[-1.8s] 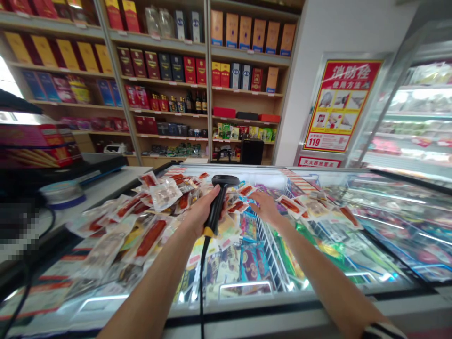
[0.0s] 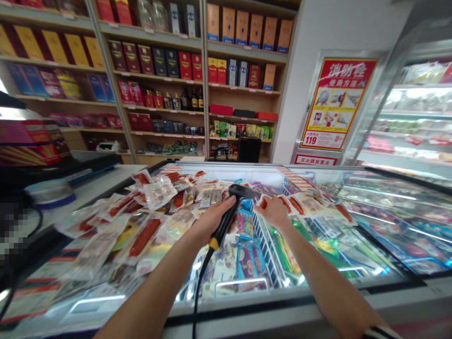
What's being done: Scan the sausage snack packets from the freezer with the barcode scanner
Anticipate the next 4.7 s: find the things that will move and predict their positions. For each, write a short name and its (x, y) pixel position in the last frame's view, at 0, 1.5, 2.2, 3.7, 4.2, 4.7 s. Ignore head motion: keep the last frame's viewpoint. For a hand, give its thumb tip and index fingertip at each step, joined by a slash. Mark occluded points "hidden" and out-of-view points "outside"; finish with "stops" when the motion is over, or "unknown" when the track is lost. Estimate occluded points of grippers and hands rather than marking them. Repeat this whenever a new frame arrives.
black and yellow barcode scanner: (232, 207) (228, 203) (236, 208) (220, 200) stops
red sausage packet: (262, 203) (266, 194) (266, 194) (284, 201) stops
small red sausage packet: (238, 183) hidden hidden (239, 189) (239, 189) (242, 194)
left hand: (235, 198)/(236, 213) (231, 196)/(235, 209) (237, 199)/(246, 209) (220, 188)/(227, 199) stops
right hand: (261, 205)/(265, 201) (270, 200)/(272, 188) (269, 200)/(272, 189) (254, 190)/(248, 186) (250, 190)/(249, 191) (244, 196)/(248, 193)

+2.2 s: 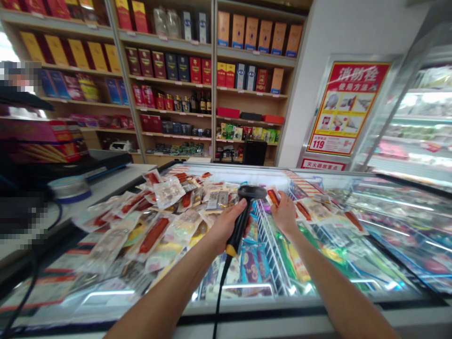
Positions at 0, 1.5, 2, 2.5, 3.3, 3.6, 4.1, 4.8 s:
black and yellow barcode scanner: (244, 210) (227, 201) (227, 200) (228, 201) (236, 207) (238, 208) (242, 208) (235, 203)
red sausage packet: (273, 198) (292, 205) (292, 205) (292, 205) (292, 205) (292, 205) (292, 205) hidden
small red sausage packet: hidden (246, 191) (246, 191) (248, 196) (278, 198) stops
left hand: (245, 201)/(253, 212) (228, 190)/(234, 201) (228, 189)/(234, 200) (230, 191)/(235, 200) (239, 197)/(242, 215) (241, 199)/(244, 217) (245, 203)/(249, 218) (237, 196)/(242, 209)
right hand: (276, 204)/(279, 192) (260, 193)/(254, 189) (256, 193)/(255, 193) (250, 199)/(253, 196) (275, 201)/(279, 196) (273, 202)/(278, 195) (272, 202)/(277, 194) (278, 206)/(281, 200)

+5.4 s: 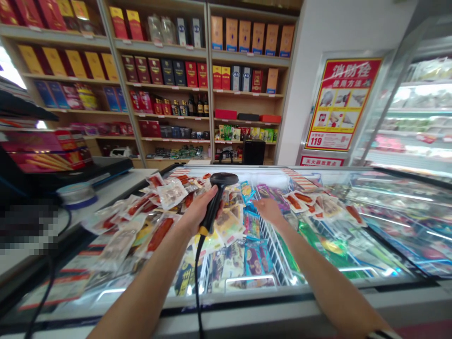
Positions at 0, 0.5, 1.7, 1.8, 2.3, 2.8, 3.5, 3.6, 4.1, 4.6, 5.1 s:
black and yellow barcode scanner: (215, 197) (229, 203) (219, 201) (217, 200) (217, 202) (218, 203) (221, 205) (221, 204) (216, 203) stops
pale clear snack packet: hidden (263, 200) (284, 198) (289, 200) (292, 206) (292, 206) (292, 206) (292, 206) hidden hidden hidden
pale yellow snack packet: (227, 226) (227, 226) (227, 226) (227, 226) (236, 235) (262, 202) (260, 198) (263, 199) (283, 204) (290, 204) (290, 204)
left hand: (218, 188)/(225, 198) (231, 193)/(237, 205) (217, 193)/(228, 199) (215, 192)/(226, 198) (216, 192)/(226, 200) (219, 195)/(226, 205) (220, 197)/(231, 206) (219, 196)/(229, 206) (215, 193)/(223, 205) (213, 192)/(220, 203) (214, 194)/(225, 201)
right hand: (256, 199)/(260, 210) (271, 193)/(269, 196) (294, 192)/(292, 192) (299, 192)/(298, 190) (236, 222)/(241, 227) (271, 196)/(270, 198) (271, 192)/(270, 194) (274, 192)/(273, 194) (287, 190)/(285, 186) (243, 203)/(238, 202) (250, 194)/(247, 192)

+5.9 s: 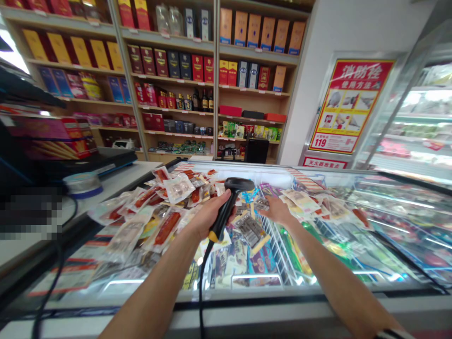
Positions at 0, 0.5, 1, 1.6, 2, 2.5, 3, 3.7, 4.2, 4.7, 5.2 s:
dark snack packet: (260, 204) (273, 191) (274, 193) (303, 202) (303, 202) (303, 202) hidden hidden hidden hidden hidden
dark snack packet with yellow edge: (251, 233) (251, 233) (251, 233) (251, 233) (252, 219) (272, 192) (277, 191) (294, 202) (299, 201) (299, 201) hidden
dark snack packet: hidden hidden hidden hidden hidden hidden hidden hidden (243, 214) (266, 202) (273, 187)
left hand: (231, 191)/(239, 203) (234, 194)/(240, 206) (232, 194)/(239, 207) (230, 194)/(237, 203) (230, 193)/(236, 203) (234, 198)/(237, 211) (236, 200)/(240, 214) (228, 194)/(232, 208) (226, 192)/(233, 201) (229, 194)/(236, 205) (230, 196)/(233, 212)
right hand: (259, 211)/(264, 200) (273, 197)/(281, 184) (274, 199)/(280, 185) (272, 199)/(271, 194) (251, 232)/(253, 207) (273, 201)/(276, 185) (278, 197)/(283, 183) (293, 197)/(298, 188) (239, 219)/(242, 201) (269, 211)/(275, 202) (275, 197)/(281, 181)

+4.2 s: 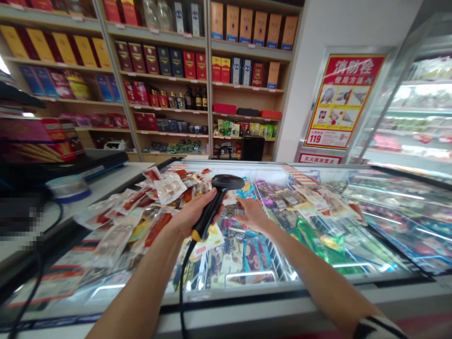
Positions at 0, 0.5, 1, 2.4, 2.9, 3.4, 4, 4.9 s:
black and yellow barcode scanner: (215, 200) (218, 202) (220, 203) (218, 201) (219, 203) (220, 203) (222, 204) (203, 196)
dark snack packet: (237, 213) (261, 200) (266, 185) (309, 197) stops
white clear snack packet: (230, 198) (230, 198) (230, 198) (241, 212) (263, 202) (262, 205) (263, 190) (288, 201)
left hand: (216, 191)/(225, 200) (219, 193)/(228, 204) (221, 195)/(225, 212) (219, 192)/(225, 204) (219, 193)/(224, 207) (219, 196)/(224, 213) (222, 196)/(227, 212) (205, 187)/(213, 198)
right hand: (233, 218)/(236, 200) (264, 209)/(269, 199) (269, 194)/(274, 178) (240, 208)/(231, 206) (265, 208)/(267, 199) (266, 217)/(267, 204) (268, 198)/(269, 185) (233, 201)/(238, 198)

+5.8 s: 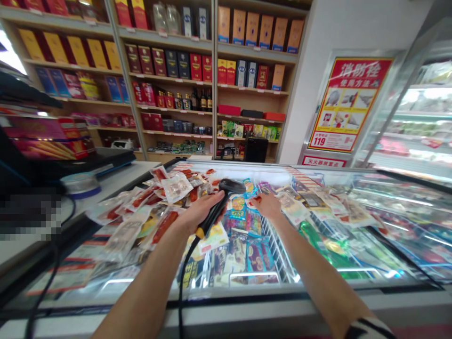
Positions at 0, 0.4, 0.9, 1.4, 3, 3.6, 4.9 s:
black and yellow barcode scanner: (220, 202) (221, 202) (222, 203) (224, 205) (206, 193) (203, 193) (219, 200)
small red sausage packet: (254, 201) (256, 199) (261, 197) (269, 193) (285, 194) (283, 202) (283, 202)
white-backed sausage packet: hidden hidden hidden hidden (231, 188) (224, 188) (254, 188)
left hand: (223, 193)/(226, 208) (226, 194)/(228, 210) (225, 195)/(229, 211) (225, 197)/(231, 212) (209, 185)/(215, 198) (206, 183)/(213, 194) (221, 191)/(226, 205)
right hand: (251, 198)/(258, 199) (255, 202)/(255, 202) (261, 202)/(262, 196) (269, 197)/(270, 191) (284, 195)/(285, 193) (235, 197)/(230, 190) (258, 196)/(264, 182)

